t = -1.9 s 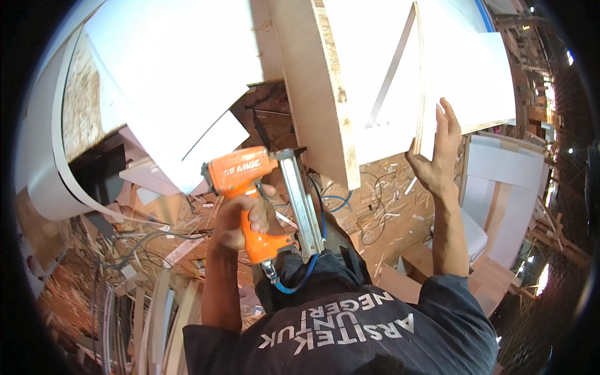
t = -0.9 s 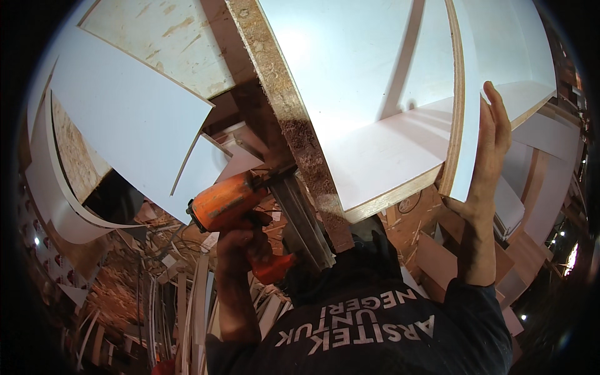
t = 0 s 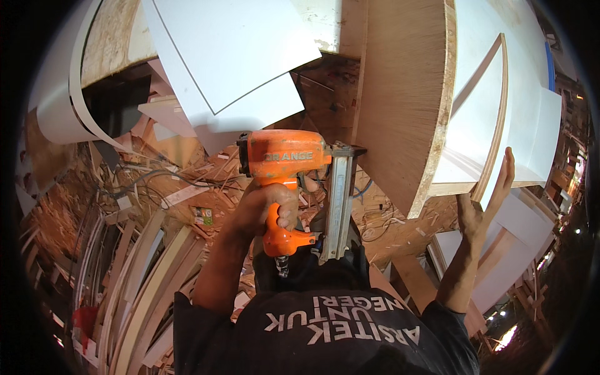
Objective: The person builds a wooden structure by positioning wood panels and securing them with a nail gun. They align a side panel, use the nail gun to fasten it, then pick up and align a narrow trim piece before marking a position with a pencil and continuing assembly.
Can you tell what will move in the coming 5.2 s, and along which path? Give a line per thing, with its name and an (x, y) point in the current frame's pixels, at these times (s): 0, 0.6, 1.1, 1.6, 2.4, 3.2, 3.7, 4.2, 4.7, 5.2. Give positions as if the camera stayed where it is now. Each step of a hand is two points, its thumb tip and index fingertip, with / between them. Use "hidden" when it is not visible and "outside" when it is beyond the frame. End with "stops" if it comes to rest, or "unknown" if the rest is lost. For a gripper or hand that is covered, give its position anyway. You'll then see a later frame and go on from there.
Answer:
orange pneumatic nail gun: (292, 178) (298, 182) (299, 184) (295, 184) (237, 230) (483, 282) (471, 254) (493, 239) (544, 181) (535, 134)
left hand: (286, 195)/(308, 187) (291, 205)/(316, 194) (291, 203)/(315, 194) (288, 206)/(314, 196) (232, 230)/(247, 208) (474, 287)/(481, 270) (532, 194)/(536, 163) (507, 145)/(489, 149) (528, 144)/(511, 140) (496, 127)/(498, 108)
right hand: (458, 179)/(504, 150) (460, 177)/(500, 148) (461, 177)/(499, 148) (462, 178)/(498, 148) (454, 191)/(486, 183) (462, 302)/(480, 290) (458, 264)/(462, 261) (485, 245)/(485, 246) (537, 187)/(537, 185) (528, 142)/(533, 137)

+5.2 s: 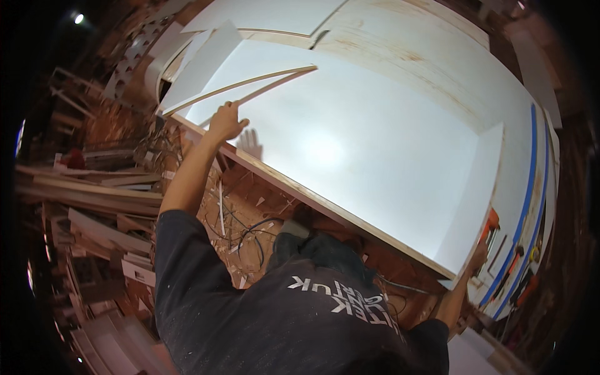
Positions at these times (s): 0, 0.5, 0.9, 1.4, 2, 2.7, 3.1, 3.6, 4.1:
narrow white trim strip: (239, 84) (241, 77) (210, 201) (284, 194) (259, 173) (262, 170) (255, 167) (240, 166) (240, 172)
left hand: (252, 120)/(240, 101) (220, 91)/(221, 83) (226, 195)/(233, 177) (289, 176)/(290, 175) (289, 181)/(288, 181) (289, 181)/(289, 184) (282, 175)/(291, 186) (264, 161)/(289, 174) (272, 156)/(270, 170)
right hand: (474, 240)/(486, 234) (494, 251)/(511, 248) (297, 231)/(292, 211) (318, 212)/(312, 203) (296, 154)/(299, 166) (294, 161)/(296, 171) (292, 162)/(297, 172) (289, 156)/(293, 170) (289, 159)/(287, 164)

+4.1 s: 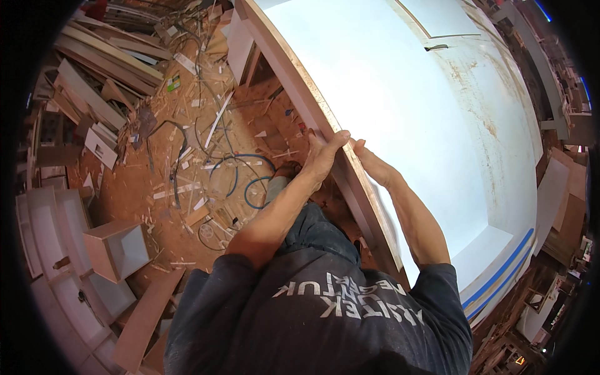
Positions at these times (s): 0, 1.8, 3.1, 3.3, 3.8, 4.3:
dark pencil: hidden hidden hidden (469, 331) (380, 150) (352, 140)
left hand: (347, 132)/(317, 131) (318, 125)/(317, 133) (330, 115)/(316, 116) (323, 118)/(312, 121) (321, 137)/(316, 139) (319, 149)/(321, 148)

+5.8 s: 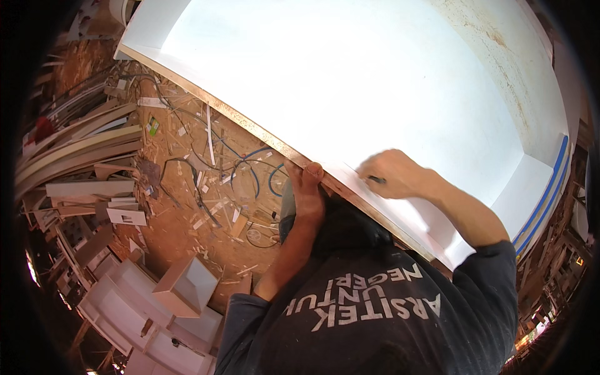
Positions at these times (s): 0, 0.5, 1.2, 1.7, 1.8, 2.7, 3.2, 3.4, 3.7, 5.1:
narrow white trim strip: hidden hidden hidden hidden hidden (143, 183) (474, 369) (508, 318) (512, 265) hidden
dark pencil: (373, 178) (220, 53) (268, 95) (421, 219) (436, 221) outside hidden hidden hidden (468, 312)
left hand: (308, 167)/(309, 154) (320, 171)/(293, 150) (333, 163)/(300, 145) (282, 154)/(301, 144) (277, 151)/(302, 151) (162, 197)/(166, 168) (464, 339)/(498, 297) (502, 322)/(524, 282) (449, 262)/(450, 235) (293, 201)/(312, 202)
right hand: (367, 177)/(365, 177) (219, 59)/(215, 57) (264, 101)/(267, 100) (422, 225)/(417, 217) (440, 230)/(436, 222) outside (427, 332)/(457, 323) (463, 299)/(482, 295) (479, 269)/(485, 268) (470, 305)/(469, 299)

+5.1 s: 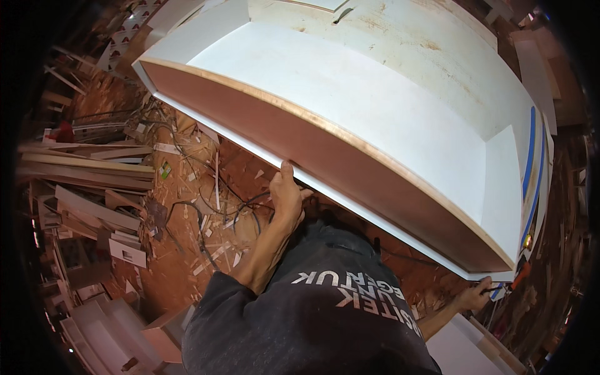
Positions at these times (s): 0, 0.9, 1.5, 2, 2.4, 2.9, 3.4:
dark pencil: (491, 289) (554, 264) (551, 287) (569, 252) (559, 240) (500, 209) (512, 248)
white wooden panel structure: (333, 131) (432, 119) (396, 97) (406, 43) (402, 63) (381, 102) (358, 112)
left hand: (284, 160)/(300, 170) (322, 146)/(333, 155) (299, 121)/(304, 146) (339, 39)/(338, 75) (351, 83)/(350, 113) (324, 140)/(330, 143) (328, 154)/(330, 159)
right hand: (490, 278)/(488, 277) (558, 254)/(552, 256) (558, 272)/(555, 271) (570, 240)/(564, 245) (561, 226)/(556, 231) (498, 205)/(494, 207) (507, 244)/(515, 232)

